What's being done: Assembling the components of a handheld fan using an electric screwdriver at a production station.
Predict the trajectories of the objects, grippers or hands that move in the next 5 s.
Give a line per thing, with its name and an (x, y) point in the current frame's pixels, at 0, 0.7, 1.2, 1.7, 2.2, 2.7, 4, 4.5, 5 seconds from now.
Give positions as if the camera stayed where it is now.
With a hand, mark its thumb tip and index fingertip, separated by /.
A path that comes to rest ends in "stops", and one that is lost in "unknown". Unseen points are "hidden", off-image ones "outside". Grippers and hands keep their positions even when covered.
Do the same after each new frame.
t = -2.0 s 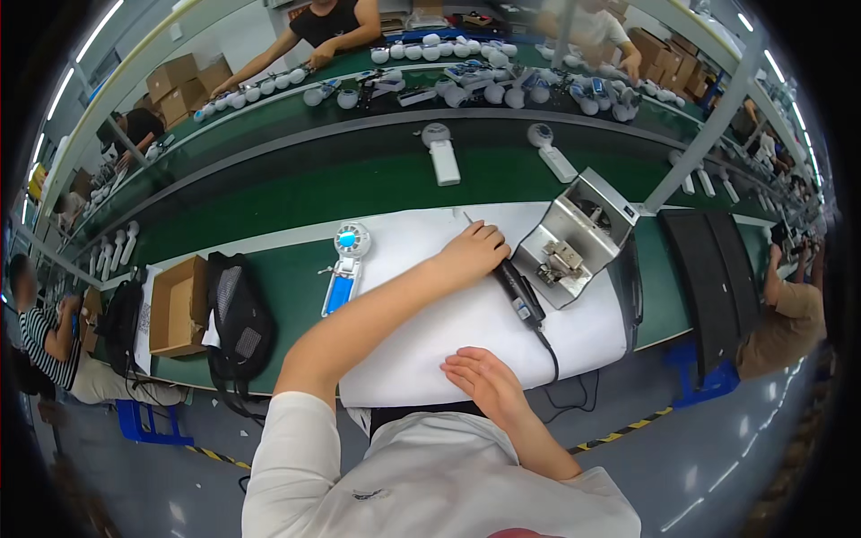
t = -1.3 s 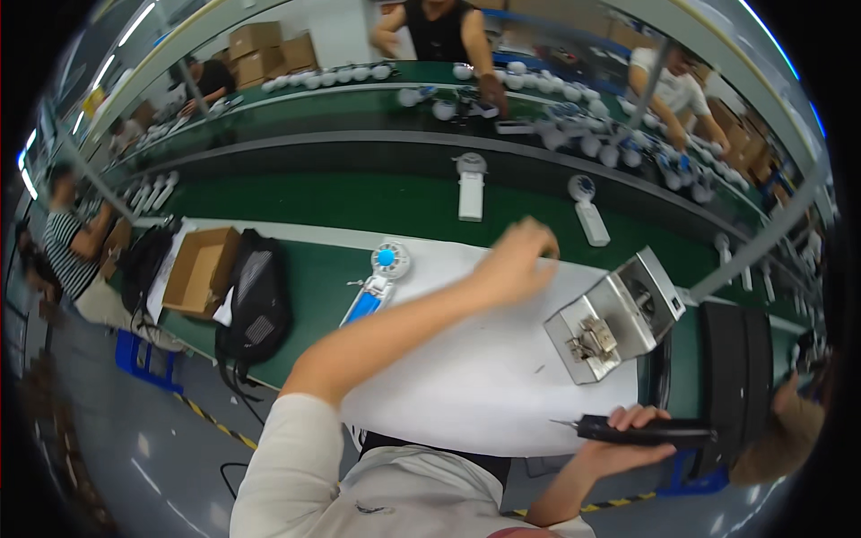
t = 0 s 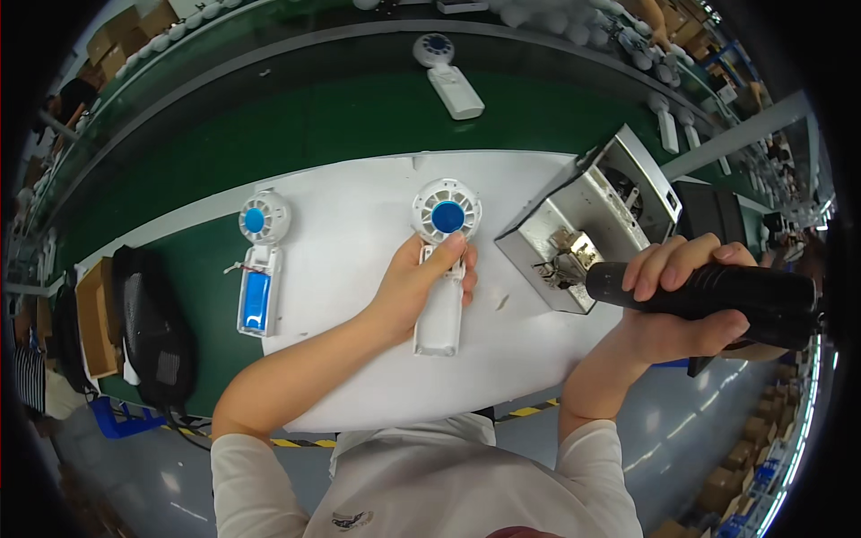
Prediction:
black electric screwdriver: (700, 292) (620, 309) (589, 275) (678, 296) (634, 320) (594, 286) (668, 316) (659, 330) (659, 375)
white fan with blue battery: (260, 262) (260, 262) (260, 262) (260, 262) (260, 262) (260, 262) (260, 262) (288, 258) (452, 260)
white handheld fan: (443, 266) (442, 273) (440, 273) (461, 271) (465, 275) (461, 278) (282, 126) stops
left hand: (452, 230)/(468, 238) (466, 237)/(488, 241) (469, 235)/(485, 235) (472, 239)/(490, 242) (473, 237)/(494, 240) (467, 236)/(490, 238) (249, 229)/(228, 210) (280, 257)/(267, 243) (457, 278)/(449, 241)
right hand: (749, 341)/(729, 240) (689, 387)/(660, 270) (632, 339)/(600, 227) (729, 335)/(708, 254) (706, 401)/(691, 289) (642, 348)/(603, 243) (724, 347)/(698, 282) (699, 373)/(677, 300) (704, 441)/(701, 348)

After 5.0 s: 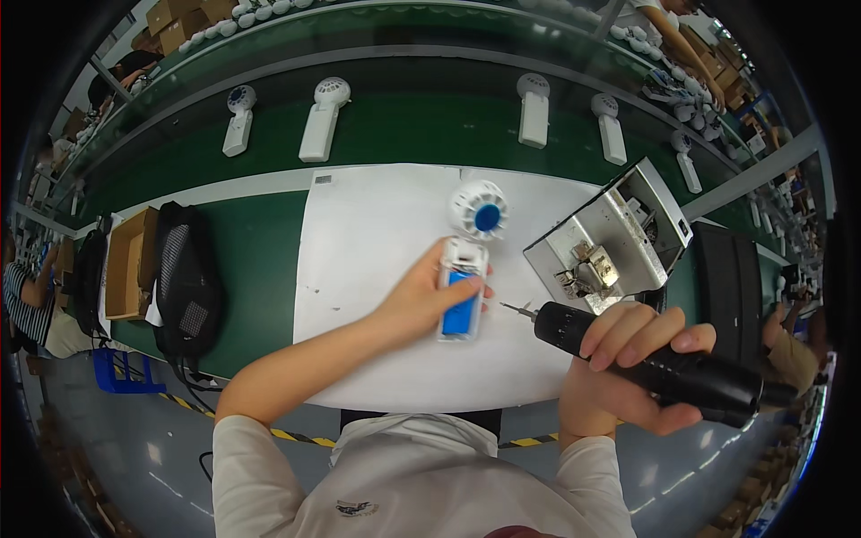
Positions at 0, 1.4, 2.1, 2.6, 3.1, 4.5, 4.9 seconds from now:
black electric screwdriver: (648, 360) (592, 276) (605, 311) (580, 295) (685, 301) (652, 331) (629, 349)
white fan with blue battery: (468, 262) (476, 272) (484, 273) (481, 276) (436, 209) (204, 135) (204, 135)
white handheld fan: (534, 109) (534, 109) (534, 109) (534, 109) (534, 109) (416, 152) (484, 272)
left hand: (471, 279)/(468, 248) (487, 312)/(490, 271) (494, 309)/(498, 268) (493, 314)/(496, 271) (444, 228)/(435, 197) (393, 154)/(431, 121) (478, 239)/(498, 248)
right hand: (697, 429)/(688, 334) (629, 334)/(603, 253) (652, 375)/(633, 277) (597, 348)/(579, 262) (722, 318)/(703, 258) (669, 377)/(658, 299) (669, 426)/(667, 326)

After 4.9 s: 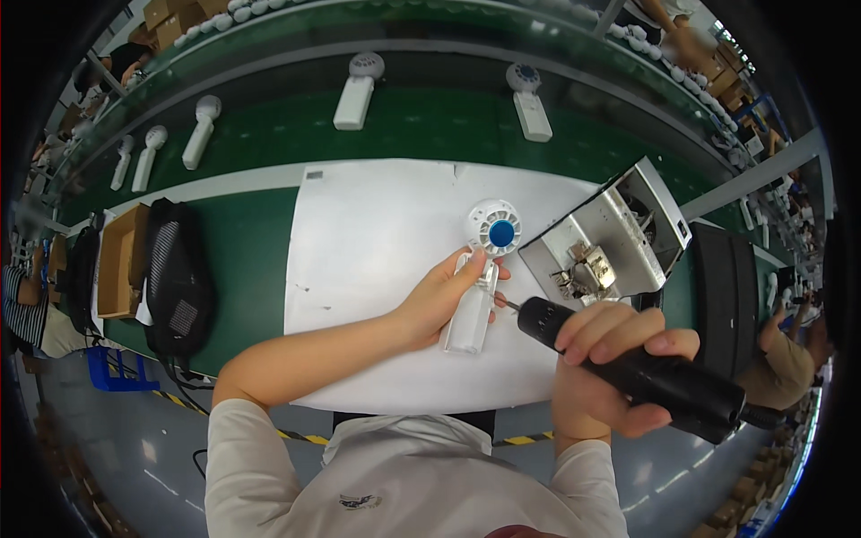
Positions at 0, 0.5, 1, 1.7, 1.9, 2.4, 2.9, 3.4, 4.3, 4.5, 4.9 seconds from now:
black electric screwdriver: (630, 363) (602, 324) (597, 285) (651, 308) (620, 297) (604, 269) (676, 276) (660, 276) (649, 289) (636, 277) (621, 263)
white handheld fan: (482, 276) (482, 276) (487, 274) (499, 272) (499, 271) (502, 266) (478, 180) (361, 95) stops
white handheld fan: (358, 90) (358, 90) (358, 90) (358, 90) (358, 90) (358, 90) (358, 90) (243, 108) (525, 236) (531, 239) (528, 243)
left hand: (476, 243)/(497, 252) (486, 252)/(507, 266) (496, 256)/(514, 270) (493, 251)/(519, 268) (492, 253)/(520, 271) (497, 248)/(523, 271) (467, 173)/(447, 161) (256, 103)/(240, 96) (504, 219)/(519, 234) (512, 227)/(528, 242) (520, 239)/(531, 246)
right hand: (666, 440)/(667, 340) (621, 381)/(617, 291) (619, 330)/(597, 253) (693, 314)/(676, 263) (662, 322)/(632, 263) (626, 282)/(597, 234) (698, 272)/(690, 244) (680, 281)/(669, 249) (686, 328)/(670, 270) (668, 318)/(654, 259) (643, 290)/(629, 239)

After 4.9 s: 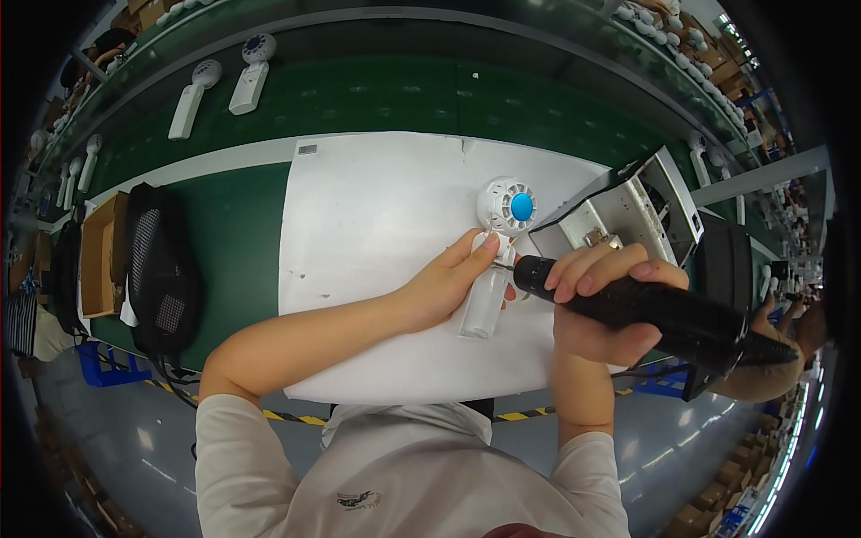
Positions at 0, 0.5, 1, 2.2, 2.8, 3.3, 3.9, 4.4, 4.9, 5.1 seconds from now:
black electric screwdriver: (630, 305) (630, 285) (687, 276) (706, 303) (634, 300) (633, 265) (618, 245) (584, 213) (574, 209) (587, 226)
white handheld fan: (495, 258) (509, 255) (526, 266) hidden (492, 275) (504, 271) (525, 261) (357, 80) (354, 71) (354, 71)
right hand: (654, 352)/(646, 268) (637, 317)/(614, 246) (680, 255)/(676, 235) (744, 301)/(739, 269) (672, 323)/(644, 255) (635, 286)/(610, 227) (563, 239)/(593, 220) (554, 224)/(582, 203) (534, 223)/(562, 191) (536, 229)/(555, 214)

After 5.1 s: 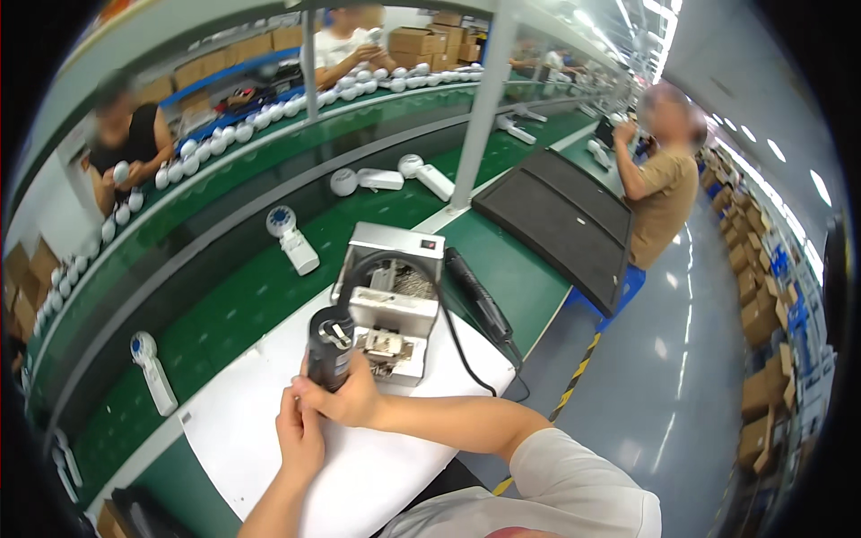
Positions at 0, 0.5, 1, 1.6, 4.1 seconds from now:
black electric screwdriver: (330, 350) (350, 354) (363, 354) (373, 345) (493, 252)
left hand: (300, 399)/(307, 393) (316, 400)/(321, 394) (318, 398)/(322, 390) (337, 384)/(342, 380) (453, 288)/(457, 285)
right hand: (299, 385)/(303, 364) (313, 381)/(317, 358) (320, 374)/(326, 352) (335, 361)/(344, 341) unknown

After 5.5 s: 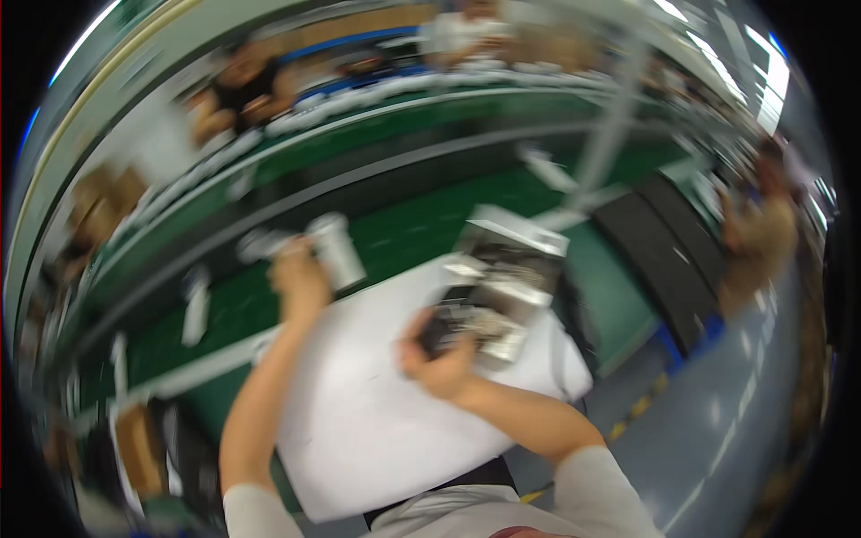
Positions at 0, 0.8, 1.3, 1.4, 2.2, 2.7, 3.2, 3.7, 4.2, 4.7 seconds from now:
black electric screwdriver: (444, 327) (393, 328) (457, 331) (454, 340) (538, 296) (493, 325) (463, 308) (516, 290) (461, 329) (449, 311)
white handheld fan: (276, 246) (240, 290) (384, 368) (388, 369) (410, 377) (428, 361) (438, 352) stops
left hand: (313, 264)/(308, 243) (227, 286)/(239, 280) (354, 348)/(380, 341) (356, 349)/(384, 343) (390, 348)/(410, 343) (410, 334)/(424, 329) (418, 324)/(427, 316) (413, 328)/(429, 324) (407, 331)/(424, 329) (415, 325)/(430, 323)
right hand: (394, 347)/(400, 325) (362, 356)/(381, 330) (409, 353)/(416, 329) (414, 352)/(426, 332) (531, 284)/(541, 253) (519, 319)/(504, 287) (464, 308)/(459, 284) (505, 274)/(499, 259) (481, 323)/(465, 301) (448, 313)/(441, 291)

